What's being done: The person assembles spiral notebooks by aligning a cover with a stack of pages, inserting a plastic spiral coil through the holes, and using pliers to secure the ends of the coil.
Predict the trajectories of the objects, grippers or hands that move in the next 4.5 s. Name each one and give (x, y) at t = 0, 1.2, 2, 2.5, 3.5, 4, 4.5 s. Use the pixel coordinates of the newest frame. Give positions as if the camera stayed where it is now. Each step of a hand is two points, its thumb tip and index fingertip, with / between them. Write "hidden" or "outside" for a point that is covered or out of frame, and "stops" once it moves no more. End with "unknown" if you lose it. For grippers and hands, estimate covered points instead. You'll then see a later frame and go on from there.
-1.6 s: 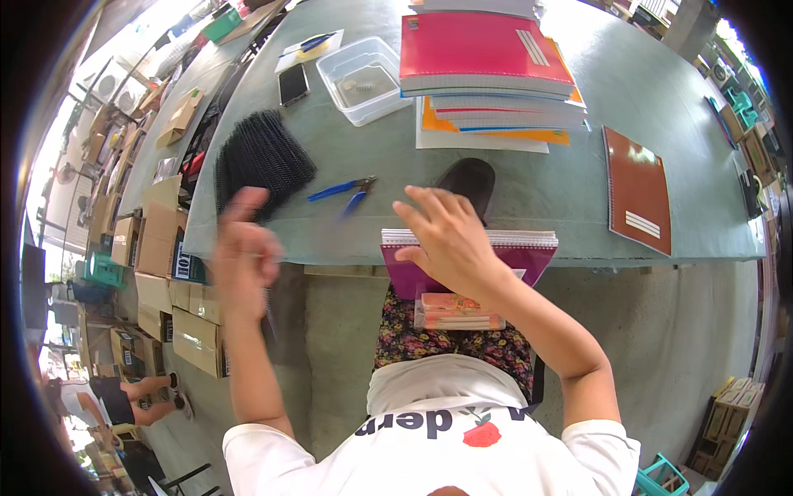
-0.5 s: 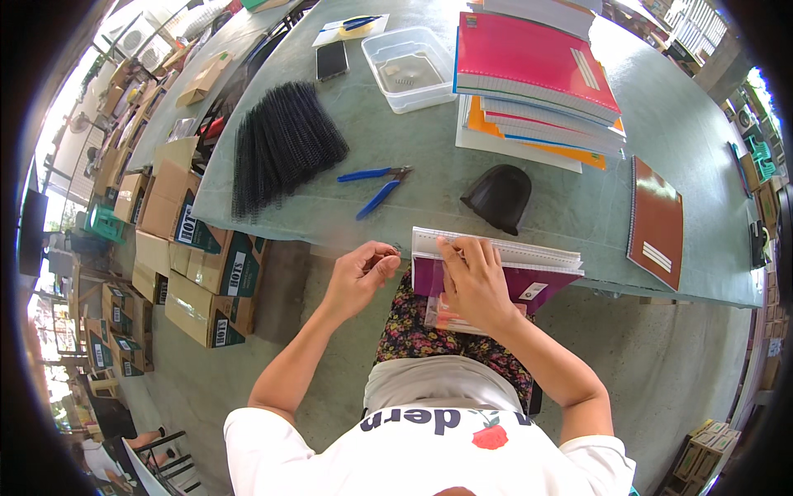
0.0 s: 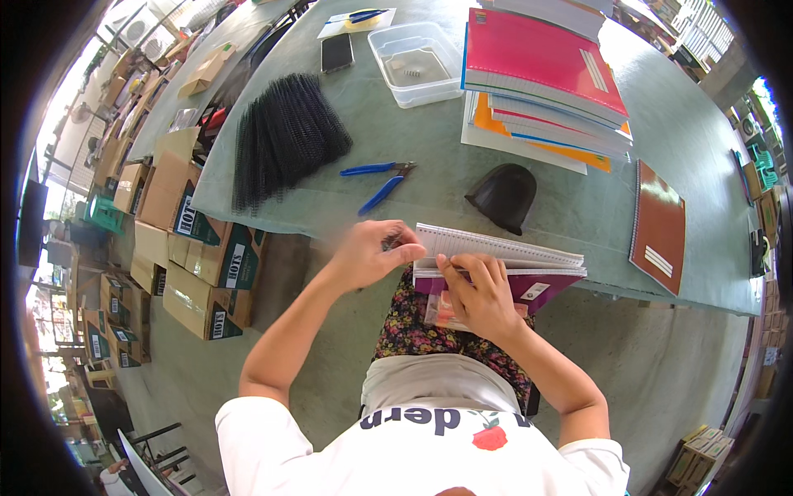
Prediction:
black spiral coil: (389, 243) (343, 251) (344, 252) (349, 255) (345, 253) (342, 299) (358, 257)
left hand: (422, 252)/(410, 249) (388, 263)/(403, 260) (398, 268)/(394, 261) (394, 249)/(389, 240) (392, 273)/(397, 260) (408, 266)/(405, 259) (403, 261)/(397, 260)
right hand: (452, 291)/(440, 259) (423, 268)/(432, 258) (430, 259)/(415, 247) (429, 265)/(416, 247) (420, 266)/(424, 251) (422, 264)/(428, 254) (429, 261)/(425, 250)

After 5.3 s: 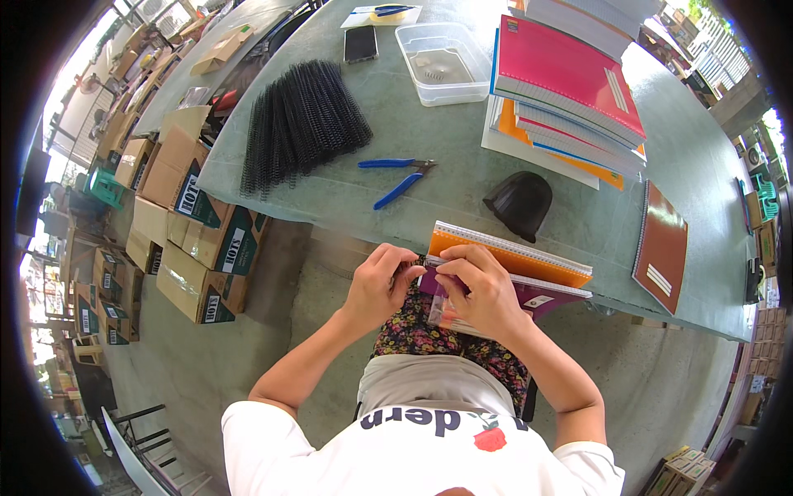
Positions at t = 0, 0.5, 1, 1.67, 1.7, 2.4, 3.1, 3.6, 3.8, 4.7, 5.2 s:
purple notebook: (520, 295) (517, 293) (516, 286) (518, 283) (519, 283) (519, 288) (533, 289) (487, 279) (482, 278) (485, 282) (490, 282)
black rubber pad: (520, 203) (520, 203) (520, 203) (520, 203) (520, 203) (520, 203) (504, 161) (434, 289) (428, 264) (439, 270) (463, 265)
black spiral coil: (372, 254) (370, 253) (381, 254) (380, 263) (379, 264) (381, 249) (398, 246) (395, 242) (400, 239) (395, 228) (419, 226)
left hand: (417, 269)/(410, 259) (419, 270)/(413, 261) (406, 268)/(402, 256) (338, 441)/(351, 428) (337, 443)/(352, 429) (336, 446)/(348, 431) (471, 147)/(482, 75) (419, 281)/(436, 259) (408, 272)/(422, 254) (425, 275)/(443, 259) (442, 256)/(455, 235)
right hand: (442, 279)/(445, 269) (431, 279)/(436, 266) (428, 259)/(434, 250) (423, 268)/(431, 257) (423, 268)/(431, 257) (424, 269)/(429, 255) (457, 270)/(470, 260) (501, 275)/(501, 264) (496, 275)/(496, 266) (497, 278)/(497, 271) (499, 276)/(501, 266)

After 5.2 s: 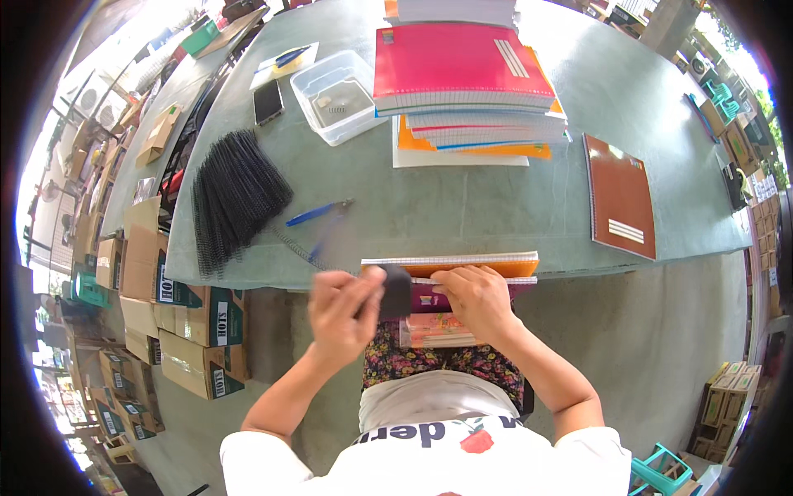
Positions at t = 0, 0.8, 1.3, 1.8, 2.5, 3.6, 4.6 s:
purple notebook: (434, 298) (447, 293) (463, 295) (475, 294) (422, 291) (408, 289) (446, 286)
black rubber pad: (393, 293) (401, 273) (441, 309) (460, 308) (484, 320) (447, 202) (447, 202)
blue-handled pliers: (325, 219) (325, 219) (325, 219) (325, 219) (325, 219) (325, 219) (326, 301)
black spiral coil: (341, 270) (427, 274) (378, 274) (404, 273) (443, 274) (421, 272) (434, 264)
left hand: (374, 289)/(374, 269) (392, 278)/(397, 259) (427, 315)/(444, 296) (443, 298)/(463, 278) (475, 313)/(493, 298) (507, 303)/(509, 296) (333, 320)/(338, 305)
right hand: (441, 289)/(440, 279) (492, 295)/(487, 279) (489, 293)/(483, 278) (489, 286)/(484, 277) (523, 270)/(488, 279) (489, 307)/(486, 301) (364, 276)/(366, 266)

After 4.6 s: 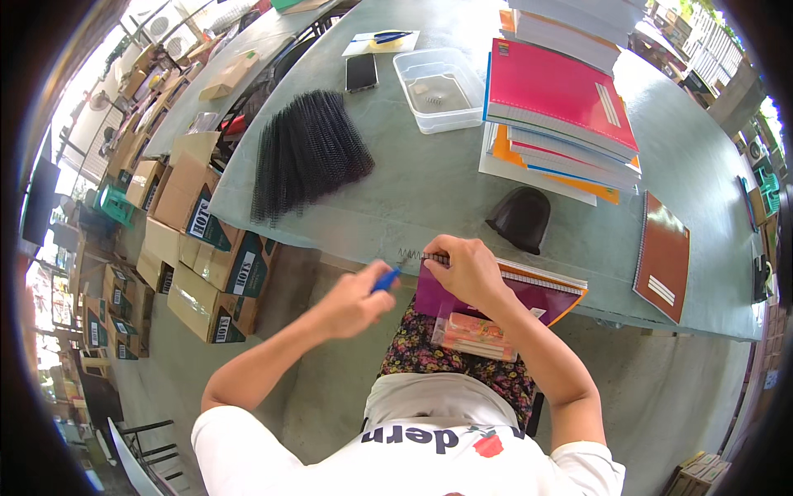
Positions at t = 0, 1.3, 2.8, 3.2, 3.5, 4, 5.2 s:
purple notebook: (502, 295) (506, 298) (650, 267) (657, 263) (667, 267) (650, 291) hidden
brown spiral notebook: (663, 257) (663, 257) (663, 257) (663, 257) (654, 206) (674, 240) (672, 241)
blue-handled pliers: (387, 279) (389, 290) (404, 182) (408, 182) (413, 180) (407, 182) hidden
black spiral coil: (496, 272) (506, 279) (624, 252) (634, 247) (643, 236) hidden hidden
left hand: (386, 299)/(391, 287) (397, 308)/(396, 308) (405, 189)/(390, 170) (409, 189)/(395, 170) (413, 189)/(401, 169) (406, 189)/(393, 169) unknown
right hand: (427, 265)/(431, 256) (432, 264)/(439, 257) (674, 306)/(679, 302) (675, 287)/(681, 286) (635, 251)/(641, 250) (699, 267)/(698, 263) (508, 116)/(485, 97)

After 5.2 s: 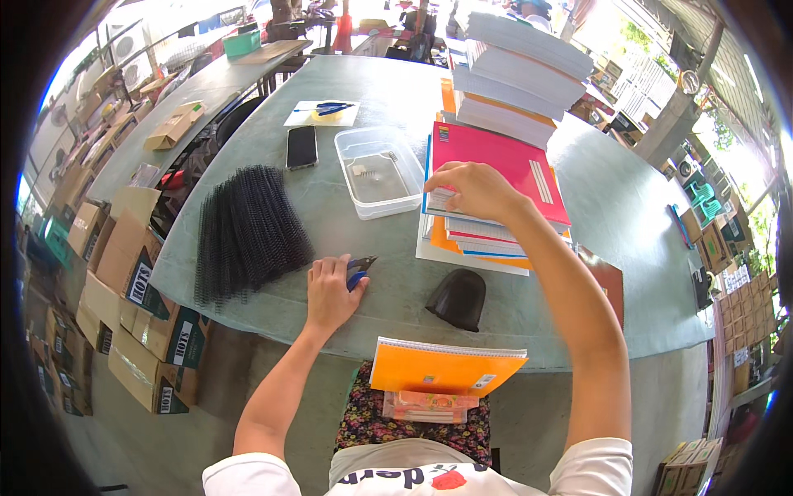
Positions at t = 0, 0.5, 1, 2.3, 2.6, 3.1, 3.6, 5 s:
pink notebook: (502, 170) (497, 169) (470, 155) (436, 372) (437, 373) (437, 374) (444, 372) (454, 376)
black spiral coil: hidden hidden hidden (230, 217) (205, 218) (191, 241) hidden (346, 351)
right hand: (447, 206)/(427, 188) (451, 204)/(430, 186) (494, 146)/(476, 125) (392, 357)/(387, 348) (386, 358)/(381, 347) (380, 356)/(376, 348) (378, 355)/(374, 344) (375, 359)/(381, 347)

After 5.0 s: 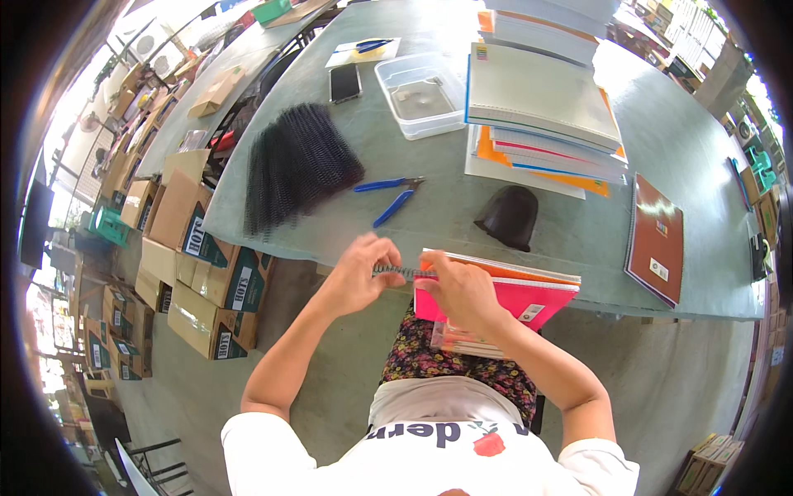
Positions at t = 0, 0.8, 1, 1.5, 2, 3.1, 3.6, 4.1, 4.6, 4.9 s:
pink notebook: (502, 300) (482, 301) (480, 296) (479, 301) (483, 302) (502, 300) (484, 295) (476, 303) (465, 294) (464, 294)
black rubber pad: (509, 217) (415, 319) (422, 292) (428, 308) (449, 321) (488, 264) (523, 313) (530, 296) (496, 218) (496, 218)
black spiral coil: (390, 270) (387, 268) (396, 258) (411, 270) (447, 278) (508, 276) (487, 271) (463, 267) (480, 278) (473, 276)
left hand: (399, 272)/(392, 264) (404, 307)/(411, 289) (408, 289)/(419, 271) (414, 303)/(426, 290) (436, 303)/(452, 289) (483, 282)/(499, 266) (513, 294)/(532, 279) (521, 261)/(534, 240) (549, 306)/(555, 300) (550, 313)/(553, 303)
right hand: (419, 278)/(426, 265) (462, 292)/(469, 282) (495, 295)/(499, 286) (495, 291)/(493, 285) (494, 296)/(495, 288) (547, 298)/(541, 289) (563, 286)/(534, 286) (558, 287)/(531, 285) (534, 306)/(526, 306) (541, 313)/(537, 310)

